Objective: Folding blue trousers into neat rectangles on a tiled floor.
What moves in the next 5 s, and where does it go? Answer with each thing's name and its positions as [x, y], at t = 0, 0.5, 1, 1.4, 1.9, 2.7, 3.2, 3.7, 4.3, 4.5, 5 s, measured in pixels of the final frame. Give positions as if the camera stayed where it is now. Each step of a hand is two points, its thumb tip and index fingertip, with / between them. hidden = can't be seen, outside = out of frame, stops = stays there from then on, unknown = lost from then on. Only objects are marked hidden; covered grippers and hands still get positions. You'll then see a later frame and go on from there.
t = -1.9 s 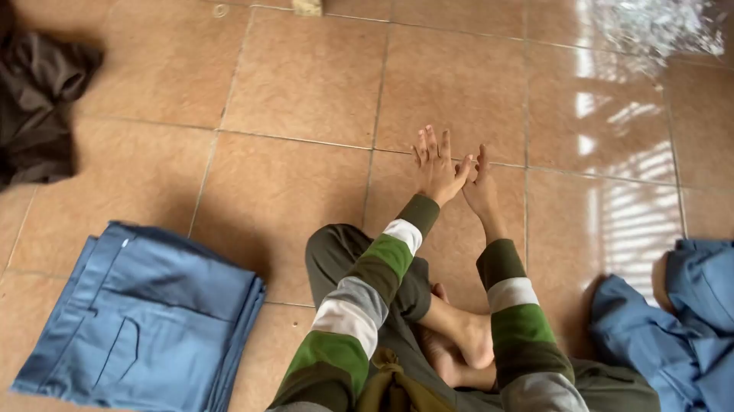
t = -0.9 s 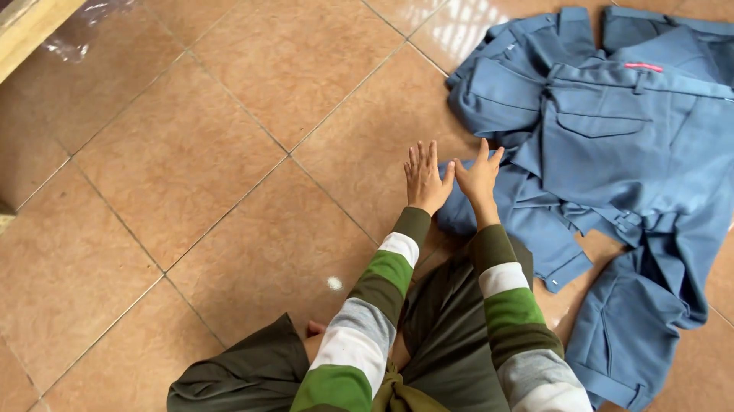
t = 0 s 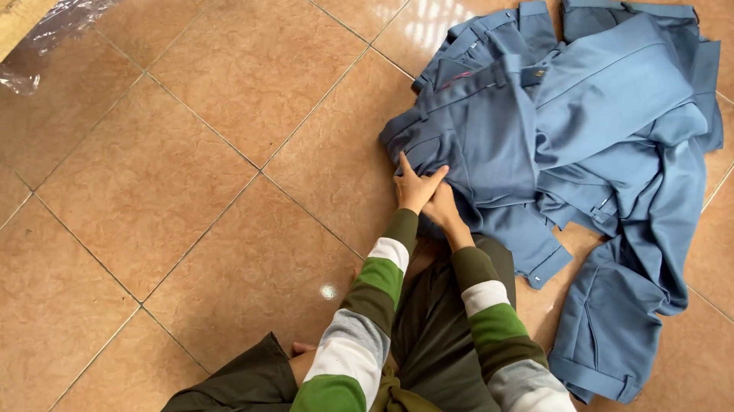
blue trousers: [522, 126] [432, 137] [348, 169] [281, 207] [221, 254] [210, 273] [218, 284] [212, 284] [225, 264] [226, 256] [205, 273]
left hand: [447, 166]/[399, 154] [324, 168]/[301, 155] [272, 229]/[249, 216] [211, 256]/[181, 253] [240, 308]/[230, 285] [205, 284]/[216, 297] [174, 255]/[204, 254] [154, 259]/[178, 245] [251, 252]/[216, 245] [229, 271]/[222, 263] [218, 282]/[218, 288]
right hand: [413, 199]/[419, 191] [461, 159]/[467, 175] [370, 209]/[396, 182] [329, 221]/[344, 198] [242, 240]/[257, 222] [249, 237]/[252, 227] [274, 244]/[261, 210] [293, 202]/[290, 184] [288, 214]/[279, 215] [304, 217]/[284, 204] [276, 217]/[260, 223]

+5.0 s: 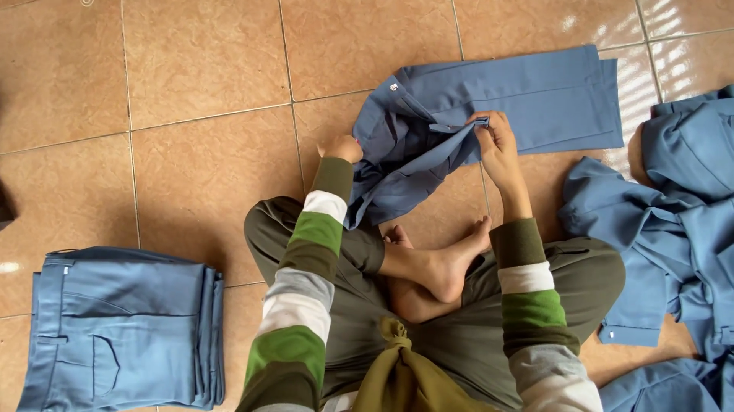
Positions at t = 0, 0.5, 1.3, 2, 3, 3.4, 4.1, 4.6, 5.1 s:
blue trousers: [453, 124] [454, 117] [439, 125] [379, 83] outside [444, 121] [339, 128] [331, 124] [332, 121]
left hand: [359, 143]/[349, 147] [344, 89]/[350, 78] [412, 108]/[419, 82] outside [164, 58]/[172, 59] [321, 145]/[289, 131] [274, 166]/[248, 151] [364, 163]/[345, 135] [366, 160]/[345, 132]
right hand: [478, 129]/[466, 123] [507, 118]/[499, 110] [431, 93]/[435, 79] [458, 117]/[459, 97] outside/[725, 77] [516, 189]/[537, 167] [459, 181]/[457, 160] [454, 154]/[470, 148] [451, 87]/[453, 73]

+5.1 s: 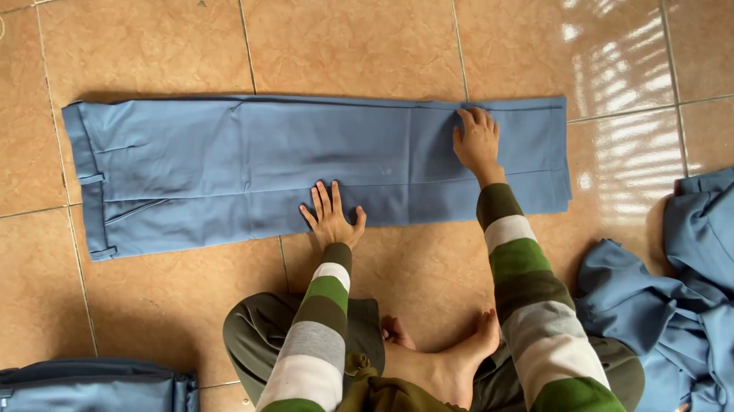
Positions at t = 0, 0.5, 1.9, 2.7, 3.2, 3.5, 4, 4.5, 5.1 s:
blue trousers: [319, 166] [317, 165] [308, 159] [307, 158] [305, 155] [307, 160] [294, 157] [281, 160] [361, 151]
right hand: [456, 129]/[458, 111] [473, 106]/[475, 98] [377, 178]/[384, 148] [450, 153]/[469, 127] [460, 144]/[472, 121] [546, 151]/[582, 152] [469, 145]/[492, 124] [402, 152]/[411, 127] [494, 149]/[504, 125]

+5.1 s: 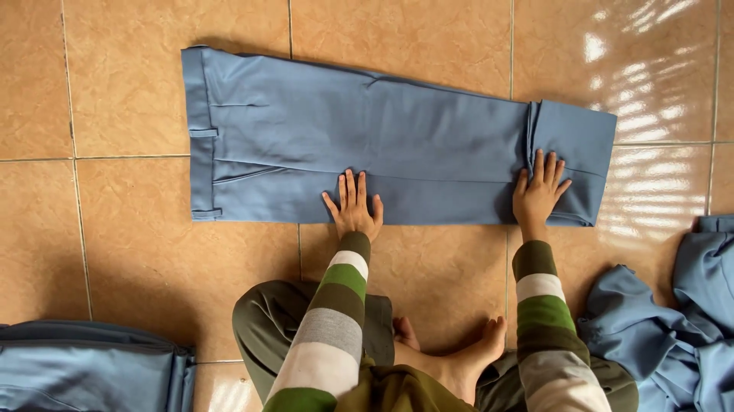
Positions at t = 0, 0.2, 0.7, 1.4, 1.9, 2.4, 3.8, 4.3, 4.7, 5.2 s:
blue trousers: [390, 149] [386, 147] [361, 150] [367, 156] [368, 181] [360, 197] [367, 194] [364, 195] [367, 188] [367, 187]
left hand: [375, 196]/[362, 171] [379, 198]/[363, 171] [379, 200]/[358, 172] [383, 197]/[377, 175] [381, 223]/[376, 199] [391, 240]/[385, 210] [394, 242]/[386, 211] [392, 242]/[383, 212] [394, 242]/[387, 211] [411, 242]/[416, 229]
right hand: [524, 171]/[539, 149] [503, 164]/[516, 143] [365, 173]/[382, 153] [465, 209]/[486, 187] [467, 231]/[486, 209] [415, 235]/[433, 209] [500, 211]/[530, 198] [464, 219]/[479, 200] [505, 223]/[519, 223] [421, 226]/[437, 202]

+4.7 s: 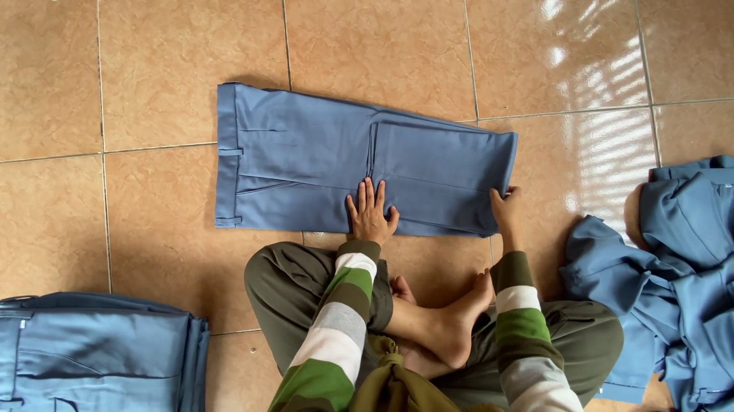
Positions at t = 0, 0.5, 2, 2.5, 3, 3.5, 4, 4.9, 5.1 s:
blue trousers: [361, 168] [362, 163] [391, 165] [394, 168] [396, 167] [394, 168] [401, 167] [422, 173] [422, 173]
left hand: [392, 209]/[382, 180] [408, 209]/[411, 199] [324, 168]/[313, 156] [372, 199]/[347, 161] [371, 205]/[347, 159] [374, 207]/[346, 159] [361, 194]/[345, 153] [390, 214]/[380, 178] [387, 216]/[381, 178]
right hand: [491, 188]/[504, 188] [415, 192]/[426, 169] [340, 186]/[346, 162] [416, 195]/[431, 172] [371, 198]/[378, 169] [435, 194]/[462, 175] [397, 208]/[406, 169] [451, 203]/[487, 193] [447, 202]/[473, 199]

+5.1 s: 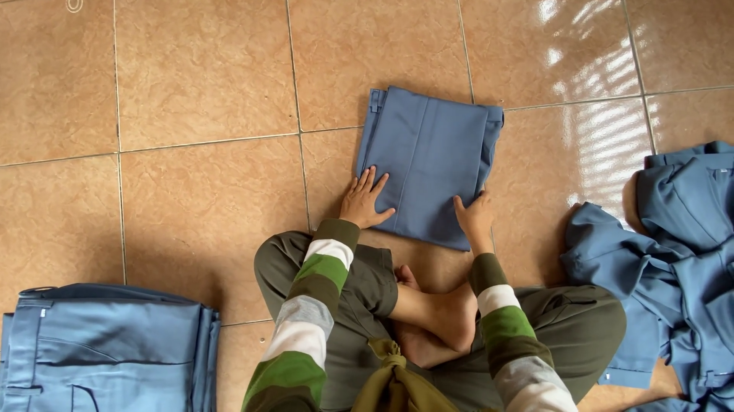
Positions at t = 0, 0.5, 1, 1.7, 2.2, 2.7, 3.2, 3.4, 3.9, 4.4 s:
blue trousers: [427, 167] [502, 173] [444, 160] [433, 163] [430, 165] [427, 167] [425, 169] [422, 169] [426, 176] [260, 198]
left hand: [394, 211]/[386, 174] [383, 186]/[379, 171] [373, 174]/[364, 157] [388, 197]/[371, 167] [417, 181]/[406, 154] [392, 156]/[375, 132] [361, 165]/[342, 160] [386, 172]/[359, 166] [387, 156]/[380, 160] [175, 222]/[200, 219]
right hand: [453, 195]/[479, 192] [522, 178]/[533, 151] [388, 184]/[391, 155] [444, 196]/[465, 173] [426, 179]/[443, 156] [478, 172]/[500, 154] [486, 171]/[492, 180] [454, 173]/[474, 180] [474, 158]/[475, 158] [306, 156]/[320, 145]

